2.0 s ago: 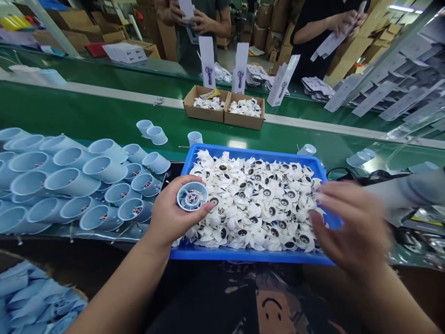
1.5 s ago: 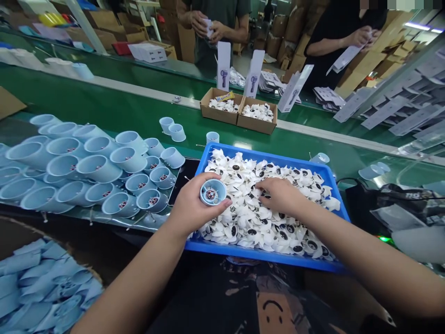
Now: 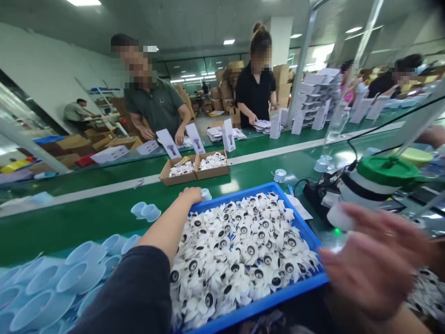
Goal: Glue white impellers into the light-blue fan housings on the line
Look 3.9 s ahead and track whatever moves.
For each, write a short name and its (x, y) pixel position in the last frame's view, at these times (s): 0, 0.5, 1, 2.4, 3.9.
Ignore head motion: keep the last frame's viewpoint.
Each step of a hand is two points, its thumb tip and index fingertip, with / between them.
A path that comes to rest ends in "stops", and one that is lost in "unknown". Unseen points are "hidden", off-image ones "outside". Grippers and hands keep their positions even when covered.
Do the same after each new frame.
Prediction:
white glue dispenser with green cap: (369, 188) (342, 183) (293, 172) (313, 218) (313, 218)
light-blue fan housing: (162, 207) (160, 204) (236, 277) (170, 271) (210, 282)
left hand: (207, 192)/(203, 187) (169, 211)/(157, 200) (246, 301)/(239, 246) (193, 264)/(181, 249) (227, 296)/(217, 255)

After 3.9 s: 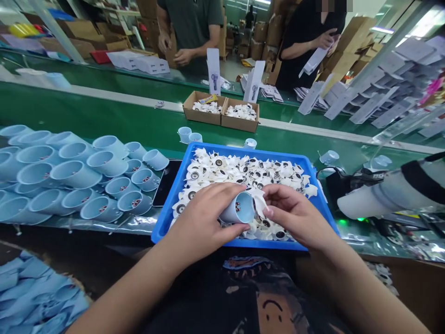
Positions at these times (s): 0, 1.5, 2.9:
light-blue fan housing: (238, 208) (227, 193) (220, 189)
white impeller: (258, 201) (259, 144) (247, 174)
left hand: (248, 225)/(249, 190) (229, 205)/(230, 180) (228, 204)/(223, 173)
right hand: (266, 208)/(263, 197) (263, 139)/(257, 139) (250, 174)/(242, 175)

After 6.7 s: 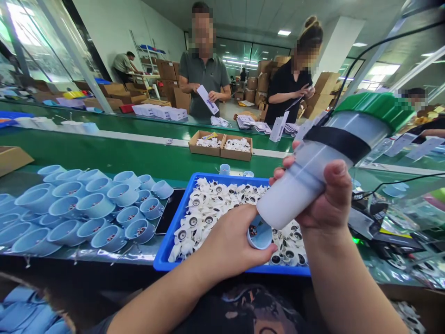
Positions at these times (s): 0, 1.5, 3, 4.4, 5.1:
white glue dispenser with green cap: (327, 158) (355, 201) stops
light-blue fan housing: (259, 233) (188, 208) (185, 209) (239, 229) (240, 231)
white impeller: hidden hidden (237, 225) (269, 219) (240, 230)
left hand: (272, 247)/(267, 221) (202, 210)/(193, 197) (198, 217)/(186, 193) (243, 243)/(242, 211) (243, 245)/(243, 215)
right hand: (339, 162)/(298, 146) (246, 217)/(237, 204) (240, 227)/(232, 221) (277, 222)/(269, 211) (251, 237)/(251, 243)

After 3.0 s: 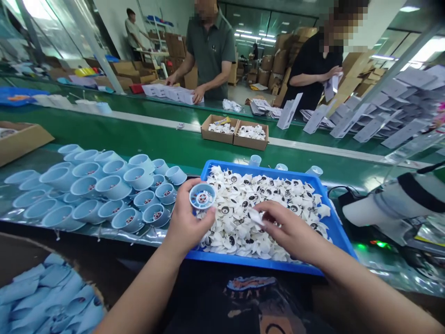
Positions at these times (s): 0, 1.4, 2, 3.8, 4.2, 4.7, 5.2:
white glue dispenser with green cap: (396, 199) (396, 199) (396, 199) (419, 167) (410, 166) (410, 198) (389, 208)
light-blue fan housing: (202, 198) (265, 224) (264, 226) (253, 161) stops
light-blue fan housing: (255, 161) (255, 161) (255, 161) (282, 233) (301, 253) (285, 250) (217, 206)
white impeller: (257, 218) (300, 218) (263, 226) hidden hidden hidden hidden
left hand: (215, 206)/(203, 181) (267, 240)/(268, 205) (265, 241)/(267, 210) (289, 251)/(299, 215) (338, 287)/(316, 243) (301, 285)/(296, 227) (234, 212)/(223, 191)
right hand: (260, 221)/(252, 214) (310, 223)/(300, 208) (278, 235)/(276, 241) outside/(378, 162) (418, 198)/(372, 186) outside/(399, 169) (304, 223)/(293, 206)

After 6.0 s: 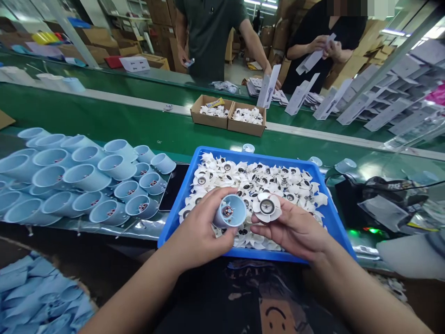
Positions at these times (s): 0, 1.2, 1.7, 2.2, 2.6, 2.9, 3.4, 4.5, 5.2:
white glue dispenser with green cap: (417, 252) (417, 252) (430, 227) outside outside outside outside stops
light-blue fan housing: (231, 212) (204, 139) stops
light-blue fan housing: (163, 163) (163, 163) (154, 139) (267, 231) (287, 245) (276, 238) (214, 198) (210, 200) (243, 214)

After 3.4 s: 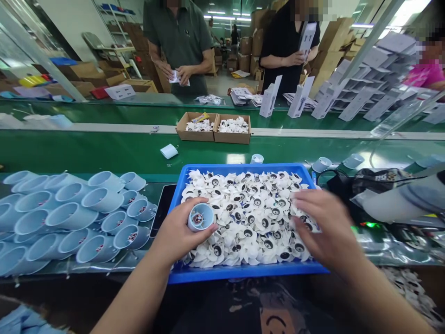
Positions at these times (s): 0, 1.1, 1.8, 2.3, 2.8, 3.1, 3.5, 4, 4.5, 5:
light-blue fan housing: (201, 218) (198, 221) (226, 233) (241, 236) (249, 237) (243, 247) (246, 261) (247, 275) (236, 242) (231, 242)
white impeller: hidden hidden (272, 223) (280, 219) (273, 227) (275, 217) (271, 218) (270, 223) (289, 232) (289, 229)
left hand: (214, 224)/(206, 203) (207, 227)/(204, 206) (233, 247)/(227, 210) (249, 256)/(247, 215) (258, 255)/(257, 216) (249, 269)/(257, 222) (262, 315)/(265, 226) outside/(268, 233) (250, 275)/(250, 215) (246, 272)/(244, 218)
right hand: (284, 220)/(273, 206) (286, 243)/(272, 238) (279, 226)/(267, 213) (291, 225)/(277, 220) (282, 237)/(277, 220) (279, 226)/(281, 212) (278, 228)/(280, 216) (278, 232)/(278, 222) (299, 235)/(281, 226) (303, 234)/(289, 232)

